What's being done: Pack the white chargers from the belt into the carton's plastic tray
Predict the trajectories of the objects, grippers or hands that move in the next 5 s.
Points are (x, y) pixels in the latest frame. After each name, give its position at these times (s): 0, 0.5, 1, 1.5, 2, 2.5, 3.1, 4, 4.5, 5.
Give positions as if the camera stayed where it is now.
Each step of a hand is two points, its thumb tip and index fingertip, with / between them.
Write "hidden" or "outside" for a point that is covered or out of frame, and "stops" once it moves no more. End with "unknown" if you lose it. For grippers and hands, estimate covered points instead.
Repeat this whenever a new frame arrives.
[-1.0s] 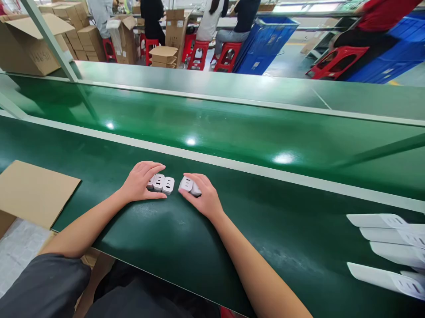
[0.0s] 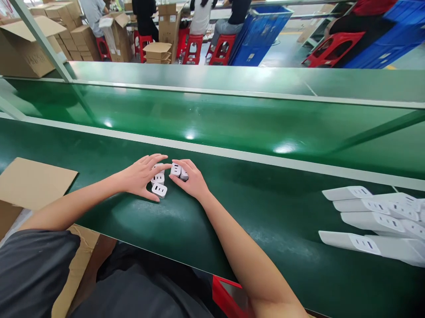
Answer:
white charger: (130, 170) (124, 171) (124, 171) (124, 171) (123, 173) (139, 184) (154, 171) (152, 165) (153, 169) (152, 170)
white charger: (158, 178) (161, 180) (157, 176) (161, 176) (158, 179) (158, 180) (170, 175) stops
white charger: (159, 189) (151, 187) (149, 186) (150, 186) (147, 182) (148, 183) (161, 173) stops
white charger: (176, 170) (173, 174) (167, 182) (171, 180) (167, 184) (167, 184) (180, 178) stops
white charger: (184, 175) (181, 178) (177, 184) (179, 183) (175, 188) (176, 187) (187, 182) (195, 181) (194, 179) (191, 179)
left hand: (159, 199)/(170, 167) (155, 200)/(168, 168) (147, 193)/(156, 170) (153, 194)/(161, 168) (126, 178)/(125, 163) (150, 196)/(154, 169) (165, 183)/(169, 166) (144, 157)/(161, 151) (154, 168)/(164, 152) (155, 170)/(165, 153)
right hand: (171, 175)/(172, 162) (170, 179)/(168, 166) (164, 190)/(161, 175) (164, 183)/(162, 170) (161, 188)/(158, 178) (162, 188)/(159, 177) (169, 181)/(170, 172) (208, 159)/(194, 160) (201, 160)/(188, 162) (184, 179)/(172, 175)

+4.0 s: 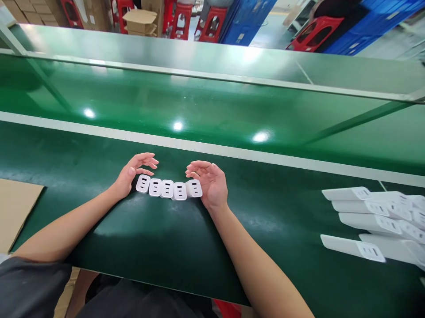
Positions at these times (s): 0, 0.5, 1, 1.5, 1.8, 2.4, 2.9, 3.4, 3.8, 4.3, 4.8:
white charger: (143, 184) (144, 185) (142, 185) (147, 167) (146, 166) (146, 166) (146, 167) (153, 173) (153, 174) (196, 174) (206, 174)
white charger: (167, 188) (167, 188) (167, 188) (170, 169) (170, 169) (170, 169) (167, 169) (165, 173) (165, 173) (191, 162) (207, 161)
white charger: (155, 187) (155, 187) (155, 187) (155, 187) (155, 187) (155, 188) (150, 195) stops
white charger: (180, 191) (180, 191) (180, 191) (180, 191) (180, 191) (167, 197) (166, 200) stops
white charger: (194, 188) (194, 188) (191, 190) (190, 185) (190, 185) (179, 194) (179, 199) stops
left hand: (130, 169)/(153, 156) (144, 178)/(156, 156) (146, 180)/(157, 157) (142, 158)/(141, 144) (141, 162)/(141, 145) (166, 207)/(164, 177) (148, 179)/(149, 160) (142, 170)/(152, 161) (142, 171)/(152, 161) (147, 179)/(159, 162) (160, 211)/(166, 174)
right hand: (211, 164)/(193, 165) (204, 167)/(187, 168) (187, 198)/(169, 186) (209, 167)/(184, 161) (197, 173)/(191, 159) (175, 188)/(171, 183) (186, 178)/(170, 173) (183, 183)/(166, 177) (183, 186)/(166, 177) (215, 166)/(190, 161) (167, 203)/(163, 189)

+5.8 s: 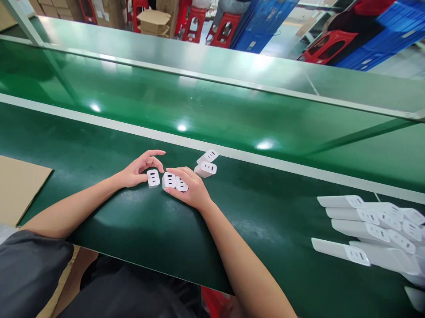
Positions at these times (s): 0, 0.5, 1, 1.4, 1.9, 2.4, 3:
white charger: (153, 178) (157, 178) (155, 177) (157, 202) (156, 205) (157, 205) hidden
white charger: (169, 181) (169, 179) (167, 178) (169, 204) (169, 208) stops
white charger: (181, 184) (180, 182) (178, 182) (182, 208) (183, 212) (183, 213) (179, 210)
left hand: (149, 178)/(164, 154) (153, 175)/(162, 153) (164, 190)/(166, 163) (165, 216)/(172, 185) (165, 216)/(173, 188) (164, 218)/(173, 188) (183, 233)/(183, 192)
right hand: (164, 187)/(167, 172) (164, 186)/(167, 168) (164, 193)/(166, 171) (170, 224)/(171, 196) (170, 218)/(174, 191) (169, 219)/(174, 189) (184, 197)/(183, 189)

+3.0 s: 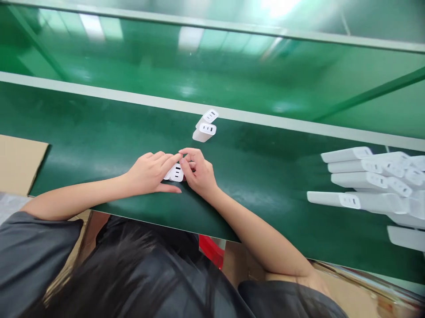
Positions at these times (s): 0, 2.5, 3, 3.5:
left hand: (181, 192)/(180, 155) outside outside outside

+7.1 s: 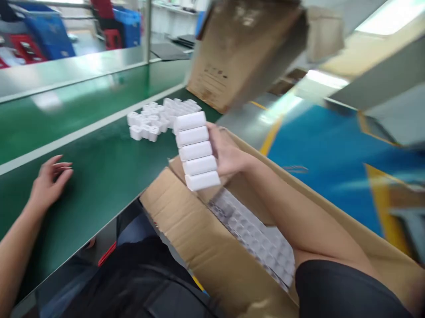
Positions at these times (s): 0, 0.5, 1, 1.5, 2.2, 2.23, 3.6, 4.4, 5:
row of white chargers: hidden (8, 202) (17, 195) (2, 170) outside outside outside outside outside

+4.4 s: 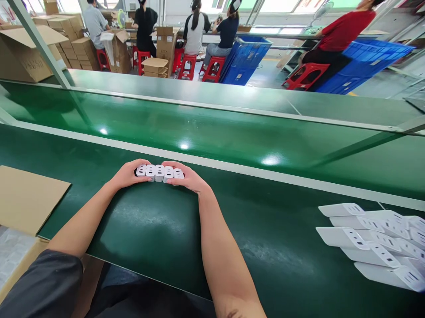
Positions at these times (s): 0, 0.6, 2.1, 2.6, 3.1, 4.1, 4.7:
row of white chargers: (159, 173) (159, 175) (174, 200) (181, 204) (181, 207) (188, 208) (190, 214)
left hand: (152, 180)/(150, 166) (152, 182)/(152, 169) (149, 205)/(168, 189) (175, 213)/(172, 182) (169, 209)/(177, 197) (176, 212)/(177, 197) (180, 218)/(184, 201)
right hand: (168, 182)/(163, 165) (164, 181)/(162, 168) (175, 215)/(171, 199) (187, 209)/(187, 197) (190, 214)/(184, 199) (200, 213)/(190, 201) (206, 227)/(196, 211)

